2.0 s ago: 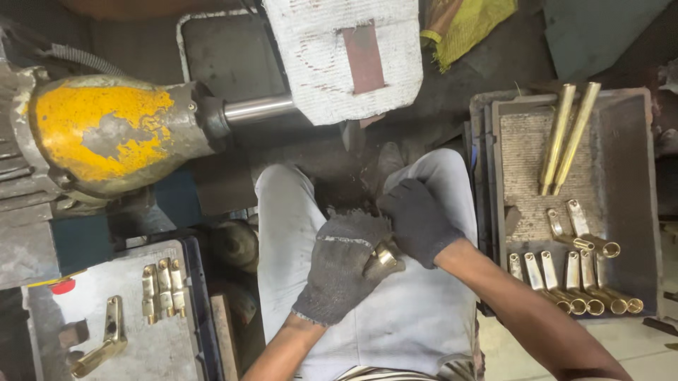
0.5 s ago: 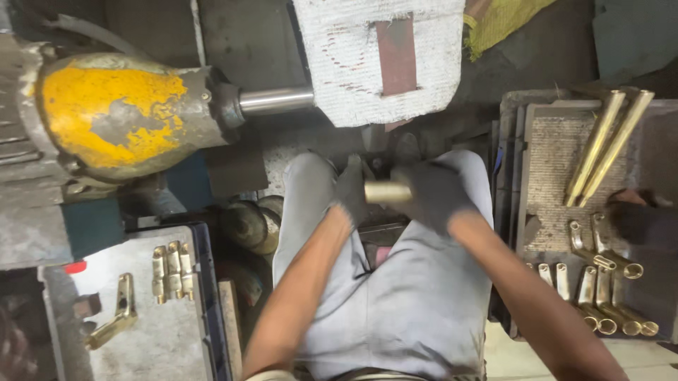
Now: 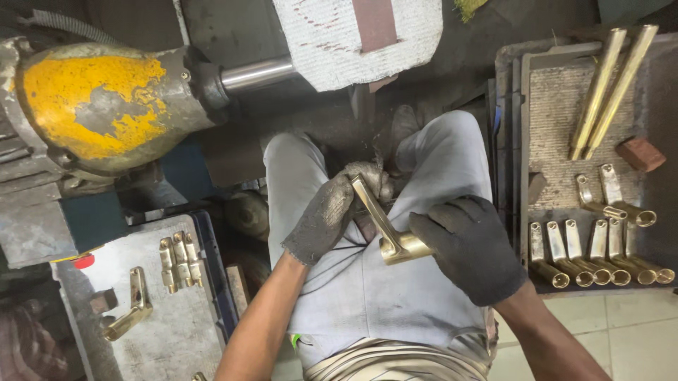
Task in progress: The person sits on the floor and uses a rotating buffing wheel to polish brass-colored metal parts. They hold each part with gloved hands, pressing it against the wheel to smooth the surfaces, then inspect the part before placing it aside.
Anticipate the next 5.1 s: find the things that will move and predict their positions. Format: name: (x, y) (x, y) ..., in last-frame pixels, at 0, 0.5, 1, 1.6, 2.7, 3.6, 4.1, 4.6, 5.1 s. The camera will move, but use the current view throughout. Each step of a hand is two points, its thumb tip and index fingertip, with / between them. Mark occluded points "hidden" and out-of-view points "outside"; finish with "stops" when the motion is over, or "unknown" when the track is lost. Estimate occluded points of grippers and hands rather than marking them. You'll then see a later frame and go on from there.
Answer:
brass faucet body with flat spout: (393, 237) (387, 230) (395, 227) (368, 171) (405, 232) (384, 218) (385, 224) (401, 241) (419, 299)
left hand: (347, 187)/(378, 185) (342, 184)/(371, 179) (358, 168)/(377, 153) (355, 144)/(369, 148) (356, 171)/(372, 160) (301, 336)/(269, 321) (280, 324)/(259, 291) (270, 312)/(262, 289) (260, 317)/(255, 287)
right hand: (433, 238)/(416, 220) (428, 235)/(406, 217) (375, 280)/(359, 253) (338, 191)/(336, 192) (387, 283)/(372, 254) (376, 265)/(362, 244) (383, 267)/(366, 247) (397, 285)/(381, 262) (393, 351)/(383, 329)

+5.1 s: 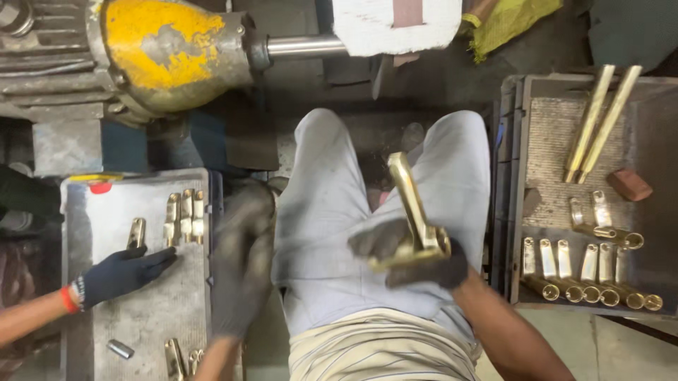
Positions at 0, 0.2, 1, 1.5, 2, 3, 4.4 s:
brass faucet body with flat spout: (418, 236) (402, 250) (415, 170) (405, 123) (411, 119) (423, 118) (423, 114)
left hand: (269, 237)/(269, 210) (353, 179)/(375, 181) (350, 173)/(358, 157) (354, 118)/(357, 128) (361, 115)/(370, 131) (369, 111)/(388, 131) (368, 104)/(388, 127)
right hand: (388, 285)/(381, 260) (388, 315)/(375, 287) (409, 248)/(414, 175) (408, 131)/(412, 119) (421, 118)/(426, 108) (439, 99)/(438, 99) (436, 93)/(436, 96)

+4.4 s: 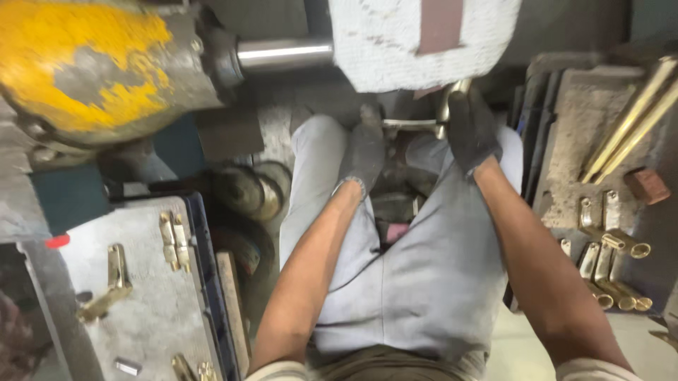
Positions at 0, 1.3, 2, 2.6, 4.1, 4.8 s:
brass faucet body with flat spout: (436, 120) (434, 264) (424, 129) (450, 174) (419, 133) (455, 236)
left hand: (370, 107)/(393, 132) (377, 204)/(398, 205) (366, 115)/(382, 127) (374, 155)/(388, 148) (364, 109)/(373, 124) (375, 206)/(397, 193)
right hand: (455, 94)/(453, 92) (421, 289)/(452, 255) (446, 110)/(450, 100) (469, 178)/(475, 156) (439, 118)/(434, 121) (443, 269)/(472, 216)

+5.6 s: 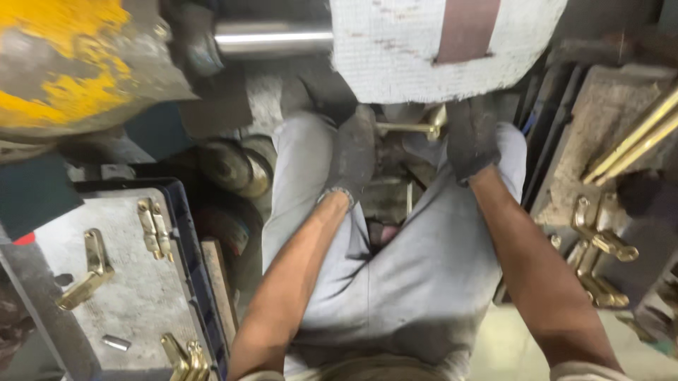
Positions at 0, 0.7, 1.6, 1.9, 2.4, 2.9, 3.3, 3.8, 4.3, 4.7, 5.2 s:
brass faucet body with flat spout: (429, 126) (453, 262) (418, 337) (417, 334) (413, 327) (435, 240) (418, 205) (407, 146) (404, 128) (407, 124) (405, 120)
left hand: (362, 105)/(381, 130) (384, 219)/(411, 204) (384, 271)/(412, 268) (386, 272)/(409, 265) (383, 261)/(404, 256) (369, 204)/(385, 195) (356, 185)/(356, 203) (356, 133)/(363, 155) (346, 105)/(355, 134) (348, 101)/(357, 123) (352, 111)/(359, 121)
right hand: (450, 106)/(453, 94) (437, 292)/(474, 246) (408, 363)/(437, 357) (408, 359)/(435, 345) (391, 365)/(428, 336) (458, 252)/(470, 214) (453, 194)/(469, 151) (409, 156)/(422, 122) (401, 144)/(411, 116) (398, 135)/(409, 114) (401, 133)/(402, 126)

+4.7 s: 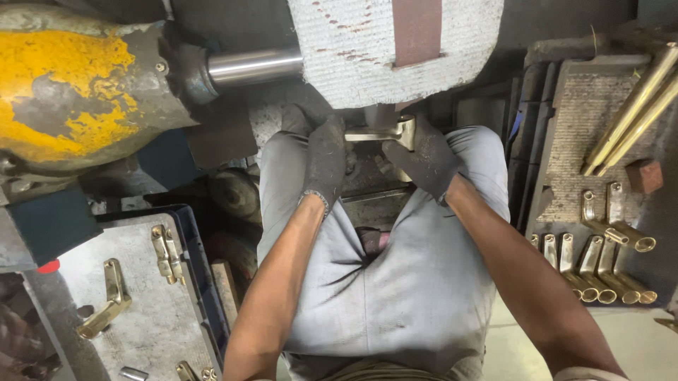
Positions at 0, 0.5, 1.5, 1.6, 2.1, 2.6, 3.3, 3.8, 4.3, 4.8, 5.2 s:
brass faucet body with flat spout: (393, 133) (394, 131) (404, 302) (402, 299) (394, 262) (389, 161) (386, 213) (406, 169) (398, 163) (383, 202) (400, 258)
left hand: (336, 118)/(346, 137) (343, 128)/(351, 138) (387, 248)/(404, 225) (385, 257)/(404, 234) (383, 223)/(402, 201) (381, 142)/(391, 136) (349, 186)/(371, 171) (379, 150)/(395, 143) (383, 145)/(396, 133) (345, 174)/(362, 157) (368, 225)/(389, 202)
right hand: (385, 145)/(395, 125) (391, 144)/(391, 137) (375, 337)/(387, 303) (375, 332)/(387, 306) (392, 280)/(396, 263) (383, 187)/(387, 165) (388, 237)/(393, 216) (390, 207)/(393, 199) (373, 176)/(375, 163) (375, 240)/(373, 217) (383, 296)/(383, 268)

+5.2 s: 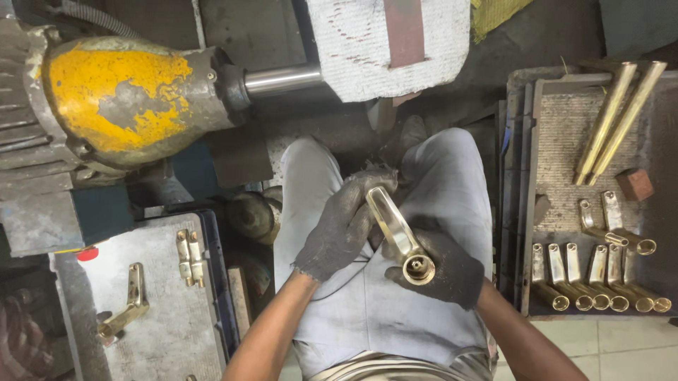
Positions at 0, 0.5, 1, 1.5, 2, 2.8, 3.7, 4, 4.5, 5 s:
brass faucet body with flat spout: (403, 238) (400, 178) (389, 173) (395, 229) (402, 169) (382, 162) (402, 198) (394, 176) (392, 166) (401, 246)
left hand: (372, 203)/(390, 183) (396, 147)/(405, 144) (385, 152)/(392, 148) (378, 194)/(389, 172) (390, 144)/(401, 138) (362, 140)/(373, 136) (376, 163)/(390, 164) (382, 159)/(386, 160) (375, 147)/(386, 143) (366, 214)/(380, 198)
right hand: (389, 279)/(388, 255) (382, 199)/(371, 189) (371, 175)/(373, 165) (381, 273)/(380, 249) (383, 185)/(387, 182) (368, 188)/(371, 185) (388, 232)/(393, 219) (373, 187)/(376, 186) (369, 177)/(371, 175) (391, 279)/(396, 255)

